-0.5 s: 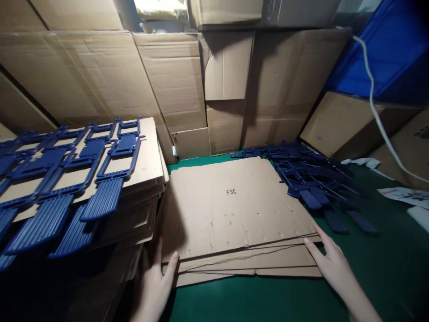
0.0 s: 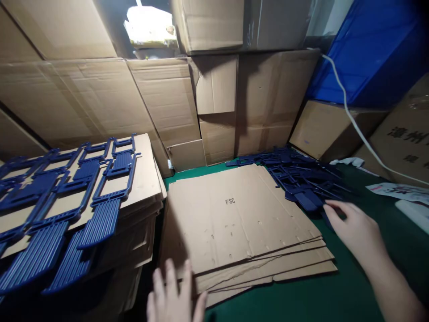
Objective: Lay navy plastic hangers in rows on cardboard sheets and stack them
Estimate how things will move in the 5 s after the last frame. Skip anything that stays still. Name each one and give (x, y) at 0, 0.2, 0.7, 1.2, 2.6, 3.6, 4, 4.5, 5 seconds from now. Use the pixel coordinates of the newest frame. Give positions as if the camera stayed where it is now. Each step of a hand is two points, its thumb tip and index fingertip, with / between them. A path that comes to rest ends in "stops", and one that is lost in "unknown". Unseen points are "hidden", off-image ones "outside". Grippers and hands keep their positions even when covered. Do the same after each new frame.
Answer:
navy plastic hanger with ribbed paddle: hidden hidden (302, 183) (305, 178) (200, 205) (198, 202) (186, 202) stops
navy plastic hanger with ribbed paddle: hidden hidden (306, 184) (311, 182) (257, 205) (259, 208) (259, 205) (237, 210) (226, 210)
left hand: (196, 288)/(185, 263) (242, 251)/(241, 232) (246, 238)/(252, 242) (243, 234)/(250, 236) (205, 220)/(198, 205) (199, 224)/(204, 211) (193, 220)/(192, 210) (237, 240)/(238, 221) (233, 238)/(225, 216)
right hand: (325, 206)/(324, 203) (295, 181)/(303, 176) (293, 180)/(295, 180) (308, 168)/(310, 174) (253, 200)/(249, 197) (252, 200)/(247, 195) (254, 201)/(253, 198) (238, 209)/(243, 194) (228, 228)/(224, 205)

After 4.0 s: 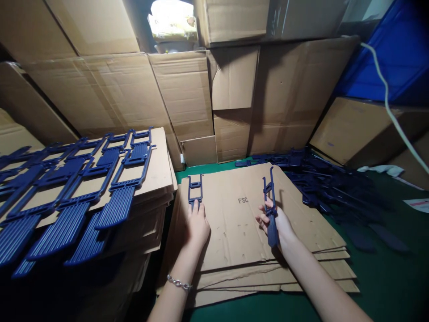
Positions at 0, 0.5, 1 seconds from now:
navy plastic hanger with ribbed paddle: (271, 207) (246, 210) (235, 208)
left hand: (201, 215)/(201, 204) (245, 240)/(246, 221) (240, 238)/(234, 214)
right hand: (265, 203)/(264, 199) (247, 209)/(254, 194) (236, 227)/(233, 203)

